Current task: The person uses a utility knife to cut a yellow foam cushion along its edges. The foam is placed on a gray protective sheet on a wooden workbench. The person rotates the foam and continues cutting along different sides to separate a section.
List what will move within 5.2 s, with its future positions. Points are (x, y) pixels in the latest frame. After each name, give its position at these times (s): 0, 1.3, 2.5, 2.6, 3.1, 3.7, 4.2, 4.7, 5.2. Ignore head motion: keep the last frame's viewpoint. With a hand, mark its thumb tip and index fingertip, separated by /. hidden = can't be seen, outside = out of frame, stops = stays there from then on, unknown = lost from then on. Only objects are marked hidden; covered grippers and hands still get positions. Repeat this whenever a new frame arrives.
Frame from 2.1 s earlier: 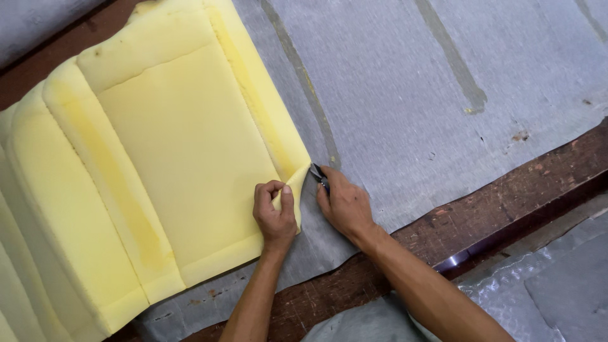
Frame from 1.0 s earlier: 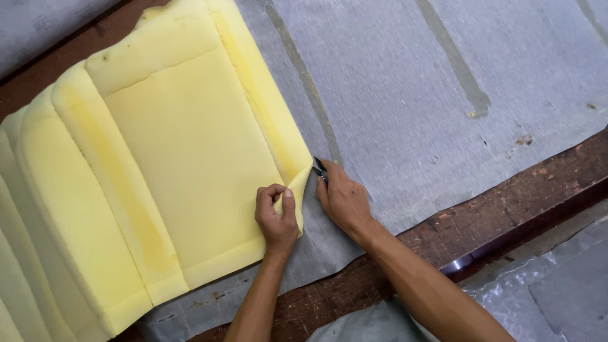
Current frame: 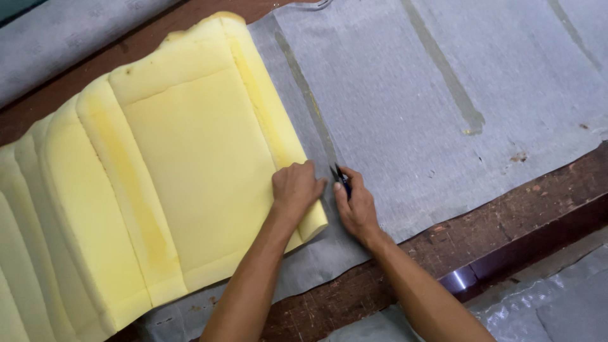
small dark thread snips: (343, 180) (322, 176) (324, 177) (322, 178) (321, 170) (318, 168) (325, 167) (315, 162) (314, 160)
left hand: (324, 176)/(308, 174) (311, 177)/(305, 172) (304, 177)/(301, 174) (303, 178)/(301, 174) (303, 179)/(301, 175) (302, 179)/(300, 175) (298, 180)/(297, 176) (299, 182)/(297, 177) (299, 183)/(298, 181)
right hand: (336, 185)/(341, 168) (321, 184)/(325, 166) (323, 183)/(326, 169) (320, 184)/(325, 168) (321, 176)/(324, 162) (316, 175)/(321, 159) (323, 173)/(327, 158) (314, 170)/(317, 152) (311, 166)/(315, 149)

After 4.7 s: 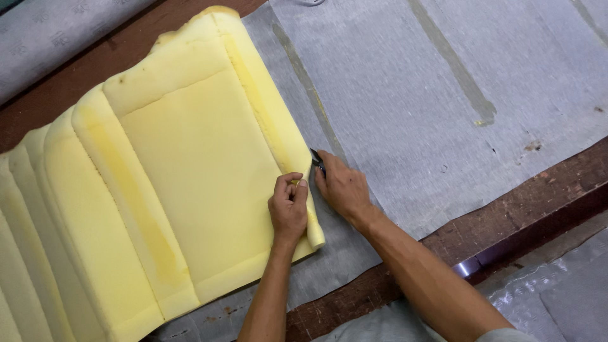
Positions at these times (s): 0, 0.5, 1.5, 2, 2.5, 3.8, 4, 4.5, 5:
small dark thread snips: (319, 162) (318, 161) (339, 173) (336, 180) (328, 178) (318, 166) (314, 158) (306, 134) (295, 108)
left hand: (303, 183)/(301, 179) (303, 185)/(302, 182) (304, 184)/(302, 181) (306, 185)/(304, 182) (306, 186)/(304, 183) (307, 189)/(305, 185) (307, 190)/(305, 186) (299, 194)/(297, 190) (303, 207)/(302, 204)
right hand: (318, 171)/(321, 152) (314, 167)/(318, 150) (332, 190)/(345, 166) (339, 195)/(339, 173) (336, 193)/(336, 170) (318, 184)/(325, 155) (314, 175)/(322, 148) (303, 151)/(312, 126) (300, 132)/(304, 104)

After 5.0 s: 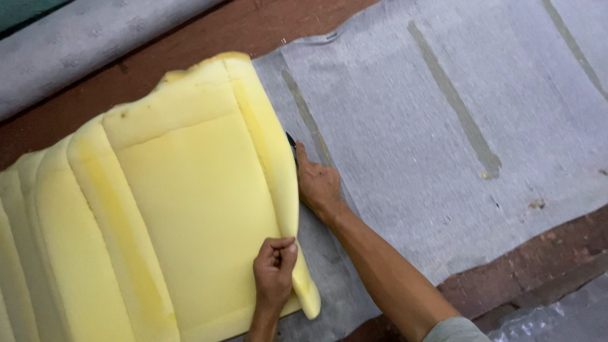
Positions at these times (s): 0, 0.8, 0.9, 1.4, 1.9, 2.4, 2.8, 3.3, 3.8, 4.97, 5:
small dark thread snips: (293, 146) (286, 128) (283, 124) (284, 130) (280, 130) (278, 125) (284, 135) (279, 125) (279, 119) (286, 130) (285, 130)
yellow stitched foam cushion: (181, 214) (183, 223) (183, 223) (181, 224) (177, 222) (179, 225) (178, 225) (181, 226) (183, 224) (186, 191) (186, 190)
left hand: (294, 247)/(294, 243) (307, 263)/(296, 246) (303, 233)/(290, 216) (291, 161)/(275, 147) (254, 158)/(255, 142) (261, 165)/(264, 149) (252, 163)/(255, 147) (257, 167)/(262, 150) (259, 167)/(264, 151) (261, 127)/(259, 122) (261, 127)/(259, 122)
right hand: (296, 170)/(302, 142) (289, 145)/(292, 116) (288, 144)/(290, 115) (283, 147)/(286, 116) (280, 146)/(285, 120) (278, 139)/(285, 115) (285, 150)/(291, 125) (280, 139)/(286, 115) (277, 131)/(284, 108) (286, 136)/(287, 119) (285, 136)/(286, 118)

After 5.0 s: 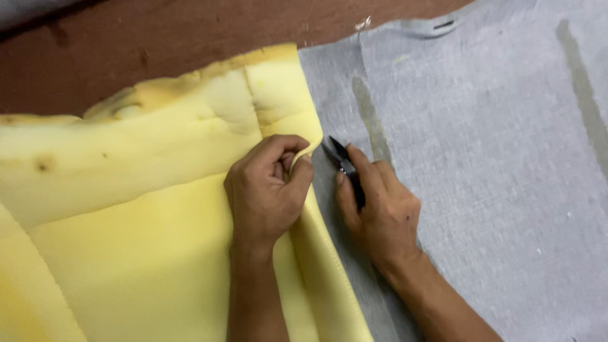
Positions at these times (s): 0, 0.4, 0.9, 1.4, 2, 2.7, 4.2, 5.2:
small dark thread snips: (346, 167) (346, 164) (343, 164) (349, 168) (340, 152) (340, 155) (343, 154) (338, 139)
yellow stitched foam cushion: (150, 258) (160, 262) (161, 259) (155, 261) (154, 260) (148, 267) (148, 272) (151, 264)
left hand: (303, 157)/(299, 146) (312, 164)/(308, 154) (317, 168)/(313, 158) (306, 166)/(305, 160) (313, 174)/(311, 167) (307, 173)/(307, 165) (286, 166)/(287, 160) (284, 167)/(283, 164)
right hand: (343, 176)/(352, 147) (337, 168)/(348, 136) (334, 163)/(343, 147) (337, 166)/(350, 146) (329, 153)/(342, 135) (330, 155)/(340, 136) (332, 154)/(344, 134) (329, 142)/(343, 121)

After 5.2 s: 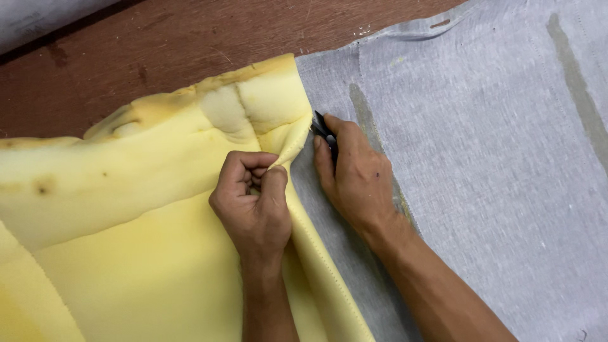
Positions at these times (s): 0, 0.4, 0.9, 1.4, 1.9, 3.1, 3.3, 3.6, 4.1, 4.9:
small dark thread snips: (327, 136) (324, 133) (325, 135) (319, 125) (320, 126) (314, 110) (318, 115) (315, 119) (314, 117) (317, 108)
left hand: (275, 167)/(274, 163) (276, 167)/(275, 164) (261, 167)/(260, 165) (259, 170)/(258, 168) (249, 176)/(249, 174) (243, 180)/(243, 176) (231, 189)/(232, 183) (234, 190)/(234, 183) (241, 187)/(240, 181) (232, 191)/(229, 184)
right hand: (318, 139)/(330, 118) (315, 134)/(327, 119) (313, 135)/(330, 117) (311, 122)/(321, 110) (310, 128)/(326, 109) (308, 112)/(318, 99) (310, 117)/(324, 100) (304, 122)/(320, 101) (302, 119)/(319, 100) (307, 108)/(320, 91)

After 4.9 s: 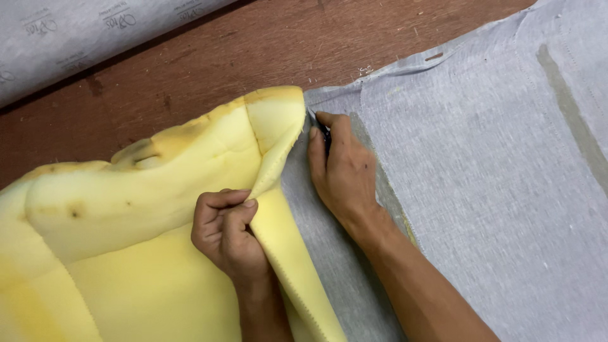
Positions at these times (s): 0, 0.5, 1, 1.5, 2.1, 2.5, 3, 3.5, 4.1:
small dark thread snips: (321, 130) (311, 119) (312, 125) stops
yellow stitched foam cushion: (161, 285) (156, 290) (158, 290) (162, 289) (169, 286) (171, 272) (173, 271) stops
left hand: (244, 207)/(242, 199) (262, 205)/(258, 198) (258, 203)/(257, 197) (276, 206)/(278, 169) (308, 132)/(272, 123) (282, 118)/(274, 110) (295, 122)/(285, 95) (283, 112)/(282, 99) (286, 114)/(282, 104)
right hand: (312, 130)/(323, 116) (304, 125)/(316, 111) (304, 127)/(316, 115) (305, 126)/(317, 113) (304, 130)/(315, 103) stops

